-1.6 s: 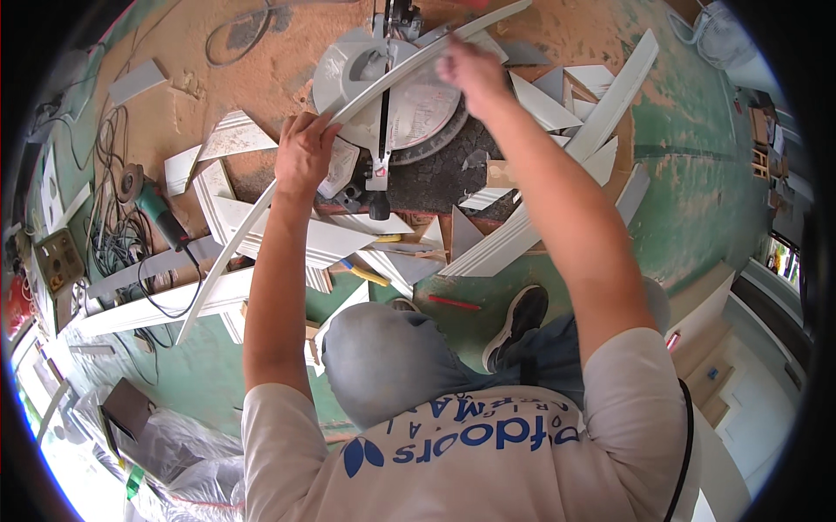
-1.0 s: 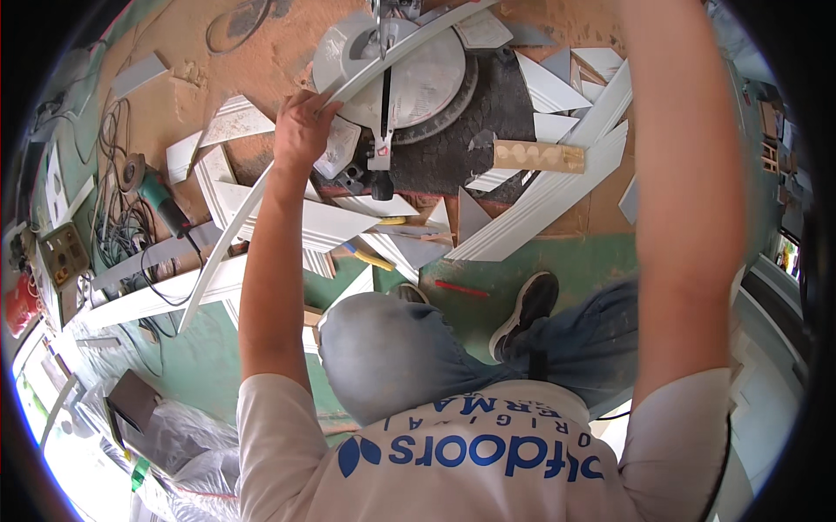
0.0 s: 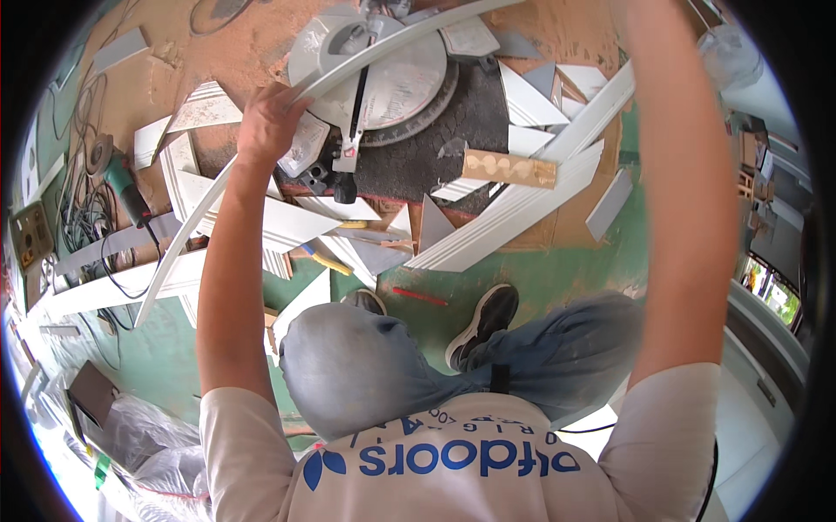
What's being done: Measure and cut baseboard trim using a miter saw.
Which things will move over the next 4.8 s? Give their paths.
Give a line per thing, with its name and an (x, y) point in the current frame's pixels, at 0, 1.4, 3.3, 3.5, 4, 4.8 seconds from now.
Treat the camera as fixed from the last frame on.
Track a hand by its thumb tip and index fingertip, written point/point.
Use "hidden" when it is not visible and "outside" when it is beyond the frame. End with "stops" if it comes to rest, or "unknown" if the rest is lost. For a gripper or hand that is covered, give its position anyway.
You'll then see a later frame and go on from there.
miter saw with red handle: (374, 55) (376, 47) (393, 60) (394, 69) (397, 92) (403, 91)

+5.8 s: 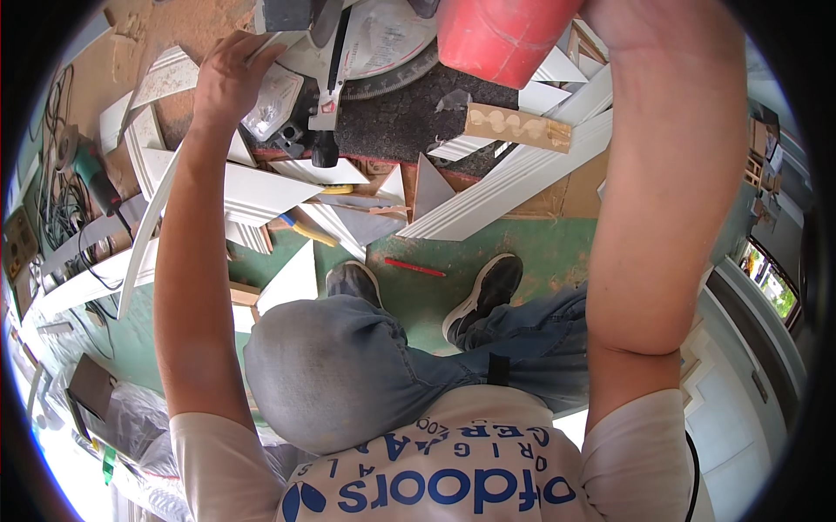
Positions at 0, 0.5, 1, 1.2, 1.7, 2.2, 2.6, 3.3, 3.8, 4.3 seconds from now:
long white baseboard trim: (242, 63) (240, 64) (241, 62) (239, 62) (238, 60) (238, 62) (235, 67) (243, 68) (266, 58) (237, 111)
miter saw with red handle: (363, 23) (361, 28) (361, 33) (361, 33) hidden hidden hidden (355, 40) outside outside
left hand: (271, 54)/(273, 43) (270, 53)/(271, 42) (270, 51)/(275, 41) (271, 50)/(271, 40) (272, 53)/(270, 42) (273, 48)/(262, 42) (265, 53)/(263, 41) (277, 49)/(273, 37) (287, 45)/(280, 35) (283, 57)/(275, 46)

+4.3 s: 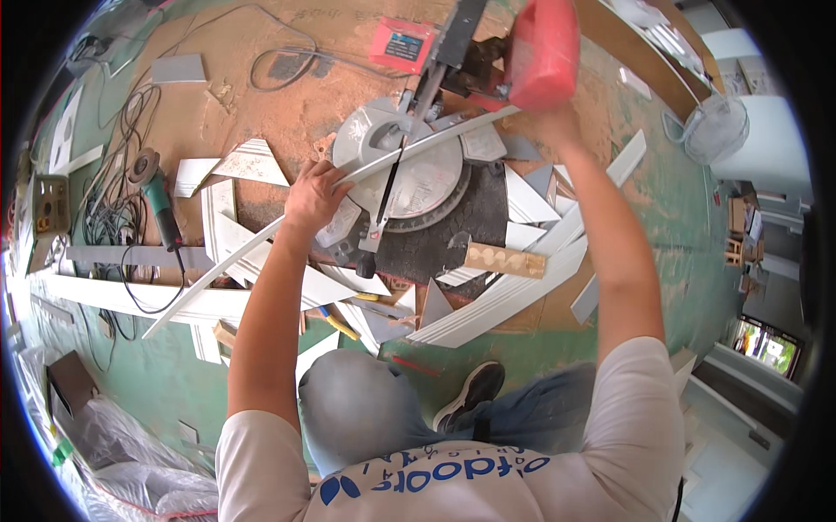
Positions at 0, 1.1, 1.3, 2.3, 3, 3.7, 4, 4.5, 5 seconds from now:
long white baseboard trim: (300, 206) (289, 201) (287, 206) (268, 218) stops
short white grooved trim piece: (470, 125) (529, 256) (515, 270) (326, 304) (329, 294) (312, 305) (312, 305) (314, 302) (320, 306)
left hand: (356, 182)/(350, 170) (351, 180)/(349, 163) (327, 199)/(321, 182) (284, 287)/(297, 283) (307, 295)/(296, 300) (268, 269)/(270, 260) (275, 276)/(275, 266) (255, 281)/(253, 287) (235, 273)/(235, 268)
right hand: (539, 106)/(549, 87) (546, 313)/(546, 304) (533, 336)/(531, 328) (479, 335)/(480, 321) (479, 339)/(479, 325) (478, 355)/(492, 349) (475, 350)/(487, 344) (479, 346)/(491, 339) (478, 344)/(492, 340)

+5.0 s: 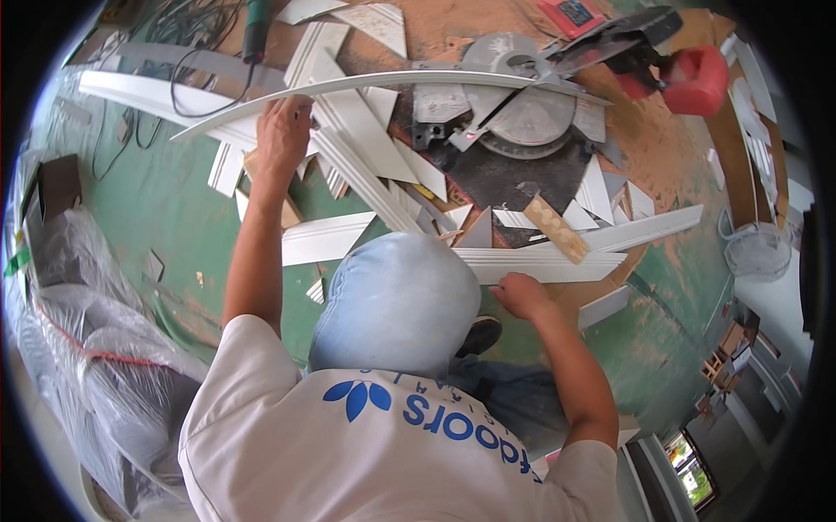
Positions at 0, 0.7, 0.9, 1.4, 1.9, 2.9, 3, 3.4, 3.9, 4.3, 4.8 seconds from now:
long white baseboard trim: (355, 81) (355, 81) (348, 84) (357, 144) (406, 167) (486, 211) (499, 228) (529, 269) (544, 270) (551, 267) (615, 169)
miter saw with red handle: (538, 81) (538, 81) (538, 81) (538, 81) (538, 81) (538, 81) (538, 81) (538, 81) (533, 77) (524, 64) (519, 65)
left hand: (304, 107)/(306, 102) (288, 130)/(279, 115) (268, 112)/(261, 94) (270, 168)/(264, 156) (456, 236)/(452, 207) (402, 179)/(400, 165) (422, 187)/(419, 178) (447, 168)/(439, 173) (461, 159)/(447, 157) (421, 112)/(415, 108) (436, 97)/(414, 112)
right hand: (493, 290)/(504, 294) (498, 283)/(504, 285) (496, 284)/(501, 284) (475, 276)/(473, 266) (485, 262)/(499, 224) (528, 271)/(531, 259) (520, 271)/(523, 257) (514, 269)/(518, 256) (534, 267)/(537, 258) (541, 260)/(544, 248) (602, 165)/(607, 154)

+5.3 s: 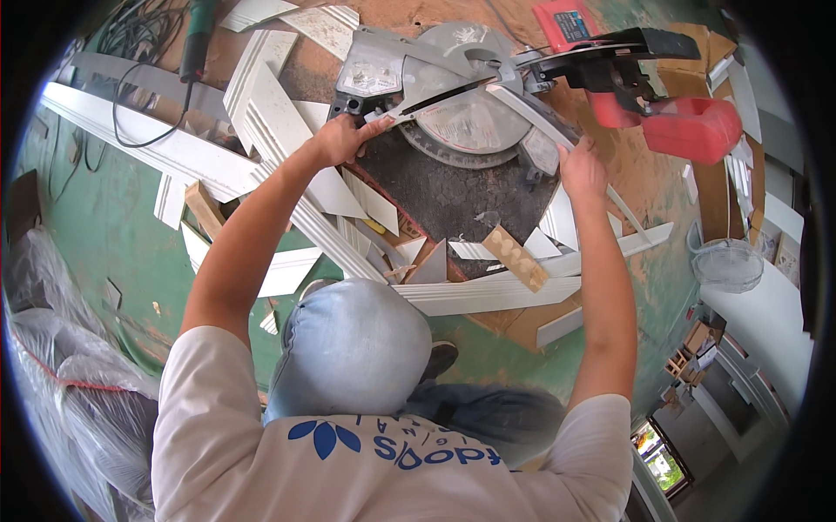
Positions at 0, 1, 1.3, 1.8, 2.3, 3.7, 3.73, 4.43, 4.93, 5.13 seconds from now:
miter saw with red handle: (490, 81) (489, 82) (484, 80) (483, 83) (482, 83) (474, 84) stops
left hand: (391, 119)/(356, 151) (389, 135)/(364, 152) (393, 150)/(362, 139) (377, 168)/(370, 158) (370, 169)/(368, 155) (427, 202)/(424, 191) (422, 203)/(424, 195) (434, 205)/(439, 201) (440, 212)/(426, 190) (442, 213)/(429, 196)
right hand: (561, 145)/(584, 141) (534, 125)/(547, 113) (534, 126)/(546, 112) (534, 129)/(547, 113) (530, 125)/(541, 114) (536, 123)/(546, 109) (535, 122)/(545, 108) (533, 120)/(540, 97) stops

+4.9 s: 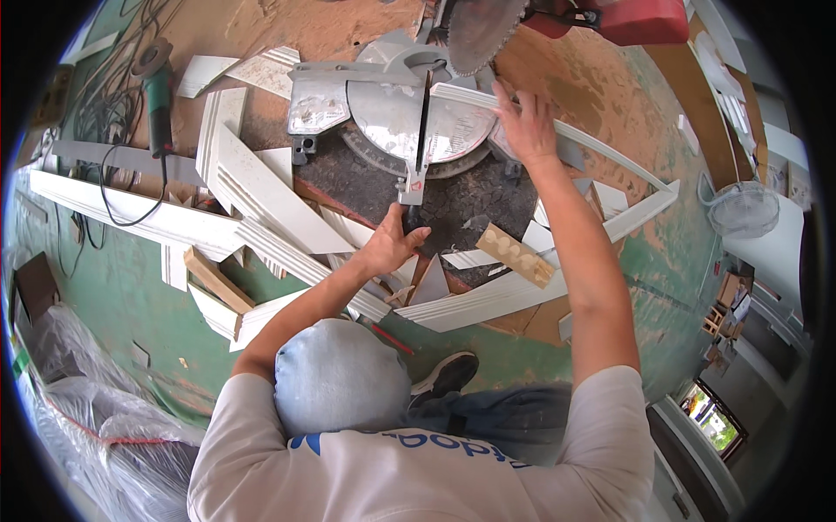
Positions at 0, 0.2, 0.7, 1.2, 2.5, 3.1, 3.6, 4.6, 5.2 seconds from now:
miter saw with red handle: (426, 85) (427, 87) (436, 83) (431, 83) (426, 84) (423, 83) (424, 70) (416, 86) (420, 105)
right hand: (498, 110)/(493, 85) (496, 112)/(493, 90) (507, 116)/(489, 88) (506, 117)/(480, 91) (494, 108)/(486, 84) (489, 107)/(486, 88) (480, 108)/(475, 88) (492, 89)/(489, 76) (506, 97)/(505, 78)

